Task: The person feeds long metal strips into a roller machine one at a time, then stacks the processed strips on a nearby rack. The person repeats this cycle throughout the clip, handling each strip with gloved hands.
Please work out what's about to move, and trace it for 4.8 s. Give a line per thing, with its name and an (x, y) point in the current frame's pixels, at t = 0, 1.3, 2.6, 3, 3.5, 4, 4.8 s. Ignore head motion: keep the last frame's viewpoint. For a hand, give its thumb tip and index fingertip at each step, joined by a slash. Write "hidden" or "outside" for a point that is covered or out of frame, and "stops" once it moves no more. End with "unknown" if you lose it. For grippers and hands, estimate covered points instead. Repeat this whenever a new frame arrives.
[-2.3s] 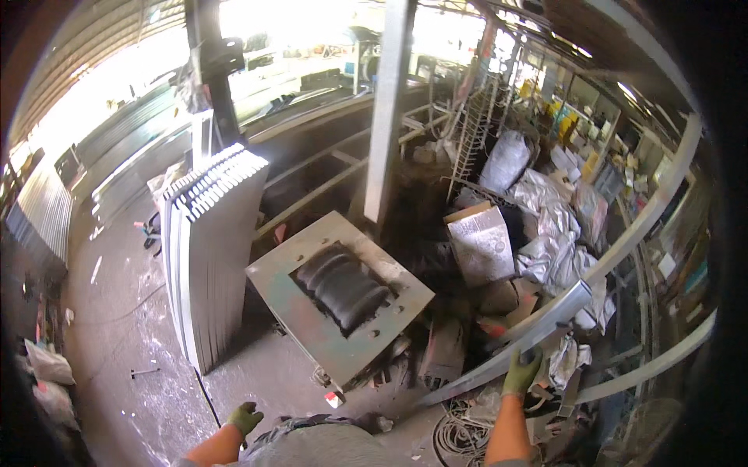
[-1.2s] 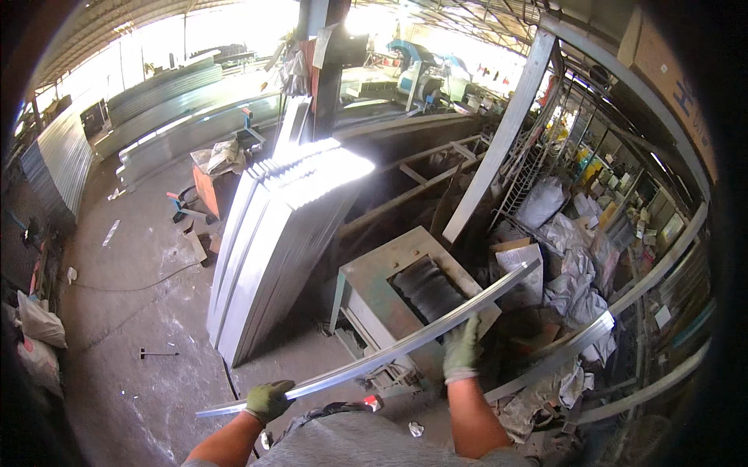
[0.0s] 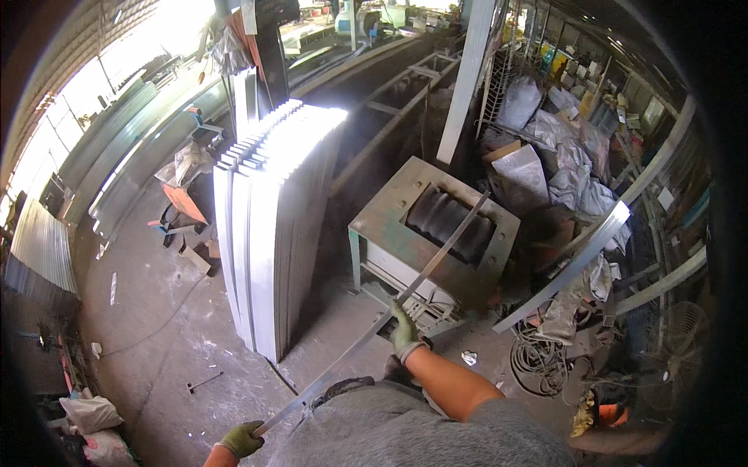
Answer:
long flat metal strip: (383, 320) (391, 302) (423, 261) (458, 203) (472, 179) (465, 185) (404, 294)
left hand: (264, 442)/(264, 430) (295, 420)/(293, 407) (336, 370)/(329, 370) (404, 283)/(395, 282) (425, 242)/(418, 241) (414, 260)/(406, 259) (307, 411)/(303, 407)
right hand: (396, 302)/(388, 301) (393, 279)/(402, 282) (418, 268)/(416, 279) (461, 387)/(453, 398) (455, 372)/(452, 378) (449, 373)/(450, 378) (397, 327)/(392, 332)

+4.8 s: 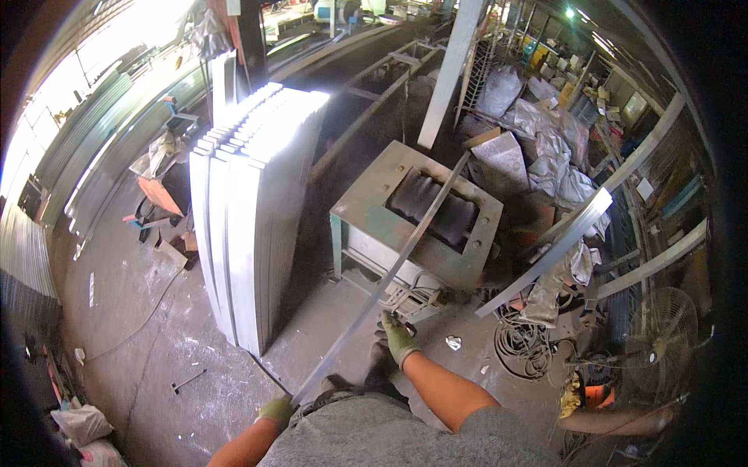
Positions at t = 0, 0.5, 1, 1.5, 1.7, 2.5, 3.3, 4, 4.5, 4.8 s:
long flat metal strip: (388, 280) (372, 319) (402, 276) (415, 252) (410, 267) (373, 332) (382, 308) (442, 198) (450, 193) (452, 186)
left hand: (296, 406)/(292, 402) (274, 449)/(271, 441) (325, 399)/(317, 389) (356, 339)/(342, 354) (342, 358)/(331, 371) (286, 427)/(285, 434) (303, 419)/(289, 418) (414, 264)/(394, 270) (421, 265)/(399, 271) (431, 246)/(410, 251)
right hand: (383, 314)/(378, 320) (357, 324)/(363, 326) (406, 234)/(421, 223) (422, 207)/(431, 199) (415, 223)/(425, 211) (360, 311)/(378, 292) (371, 298)/(388, 273) (426, 237)/(434, 221) (426, 221)/(437, 207) (435, 206)/(445, 197)

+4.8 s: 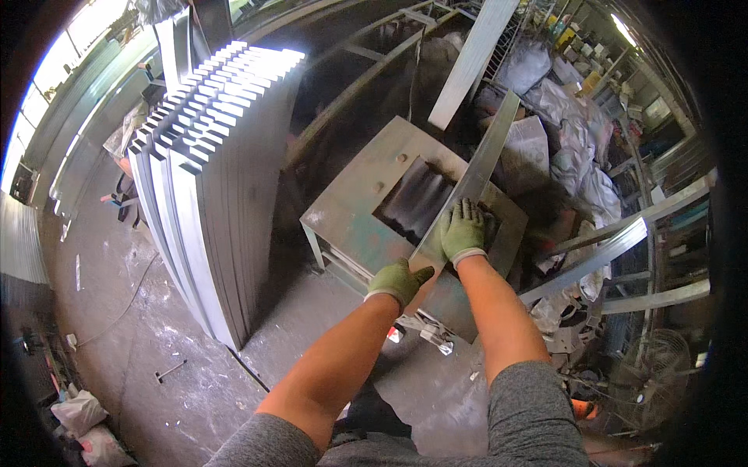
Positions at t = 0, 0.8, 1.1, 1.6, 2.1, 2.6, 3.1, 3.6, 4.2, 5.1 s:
long flat metal strip: (470, 190) (438, 245) (458, 210) (470, 187) (467, 193) (442, 238) (436, 261) (398, 311) (355, 359) (402, 288)
left hand: (432, 274)/(405, 270) (362, 364)/(343, 358) (402, 317)/(386, 303) (422, 300)/(396, 288) (414, 290)/(387, 289) (365, 371)/(338, 369) (376, 360)/(350, 356) (317, 402)/(309, 400) (256, 453)/(254, 456) (324, 409)/(321, 384)
right hand: (444, 214)/(459, 200) (382, 309)/(404, 287) (422, 250)/(440, 229) (431, 232)/(448, 214) (431, 229)/(444, 213) (418, 249)/(430, 231) (430, 233)/(442, 217) (385, 303)/(401, 282) (305, 416)/(314, 391) (382, 270)/(394, 277)

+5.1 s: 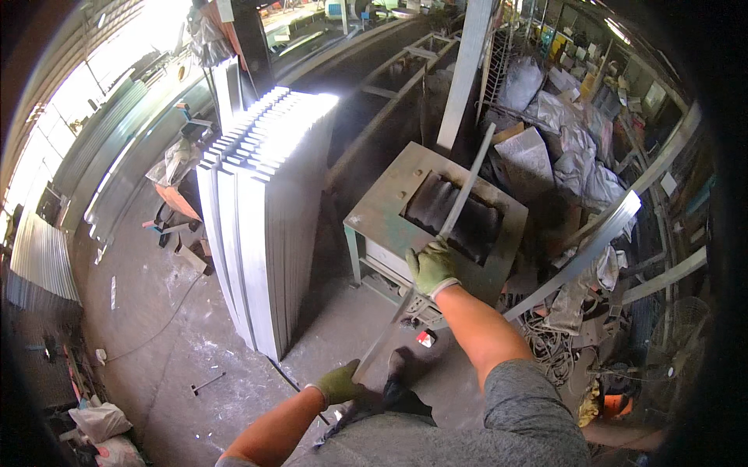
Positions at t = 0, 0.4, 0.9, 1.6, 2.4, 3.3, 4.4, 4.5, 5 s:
long flat metal strip: (427, 269) (413, 282) (386, 321) (418, 269) (481, 170) (412, 289) (430, 267) (432, 264) (437, 266)
left hand: (364, 386)/(361, 364) (321, 418)/(324, 404) (288, 456)/(288, 442) (324, 394)/(320, 385) (431, 244)/(421, 244) (319, 417)/(314, 412) (354, 387)/(347, 381) (357, 382)/(348, 379) (368, 363)/(354, 375)
right hand: (410, 253)/(419, 261) (369, 309)/(382, 316) (320, 391)/(330, 391) (376, 321)/(380, 304) (467, 393)/(467, 399) (404, 326)/(410, 313) (416, 239)/(421, 242) (418, 236)/(423, 240) (424, 235)/(431, 241)

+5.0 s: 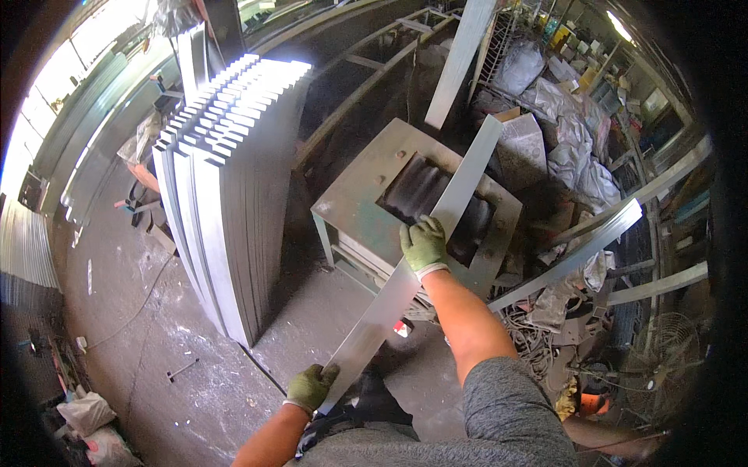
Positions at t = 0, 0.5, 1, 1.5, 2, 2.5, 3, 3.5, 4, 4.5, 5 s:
long flat metal strip: (417, 264) (386, 307) (365, 340) (364, 335) (436, 220) (464, 185) (455, 196) (468, 176) (457, 191) (455, 192) (460, 179)
left hand: (337, 368)/(323, 377) (296, 408)/(292, 414) (268, 442)/(268, 445) (265, 440)/(262, 440) (361, 339)/(341, 335) (418, 260)/(401, 253) (394, 318)/(370, 315) (430, 254)/(412, 251) (409, 311)/(390, 304) (394, 307)/(391, 297) (406, 293)/(393, 287)
right hand: (404, 227)/(412, 233) (359, 293)/(369, 297) (314, 363)/(322, 359) (314, 362)/(320, 348) (391, 278)/(402, 259) (431, 279)/(437, 266) (412, 260)/(417, 249) (436, 212)/(440, 202) (409, 258)/(416, 245) (407, 252)/(413, 240) (415, 239)/(420, 234)

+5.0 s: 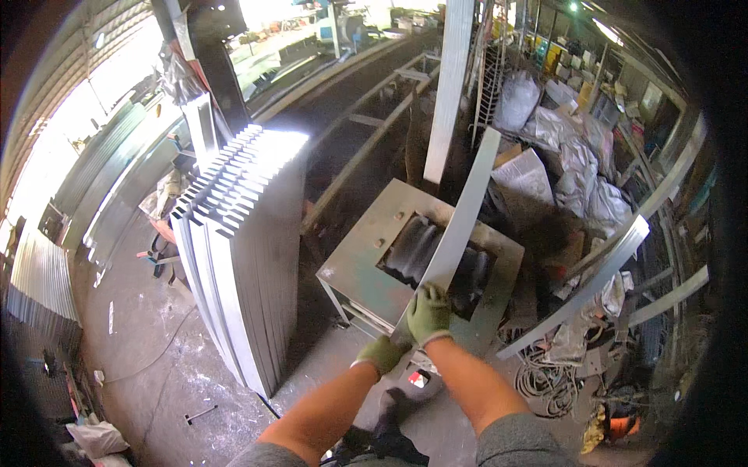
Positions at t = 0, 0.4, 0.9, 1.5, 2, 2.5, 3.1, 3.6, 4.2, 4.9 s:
long flat metal strip: (457, 233) (442, 268) (426, 311) (381, 378) (337, 392) (339, 381) (412, 302) (246, 394) (369, 372) (419, 319)
left hand: (410, 348)/(398, 343) (387, 390)/(363, 387) (365, 423)/(347, 417) outside outside (204, 449)/(199, 442) (234, 422)/(222, 405) (163, 423)/(119, 407) outside/(263, 460) (349, 431)/(338, 424)
right hand: (416, 297)/(421, 291) (411, 289)/(415, 282) (390, 331)/(395, 325) (320, 422)/(326, 411) (327, 414)/(336, 399) (361, 373)/(351, 360) (356, 372)/(366, 354) (309, 413)/(305, 399) (356, 399)/(344, 389) (428, 313)/(420, 307)

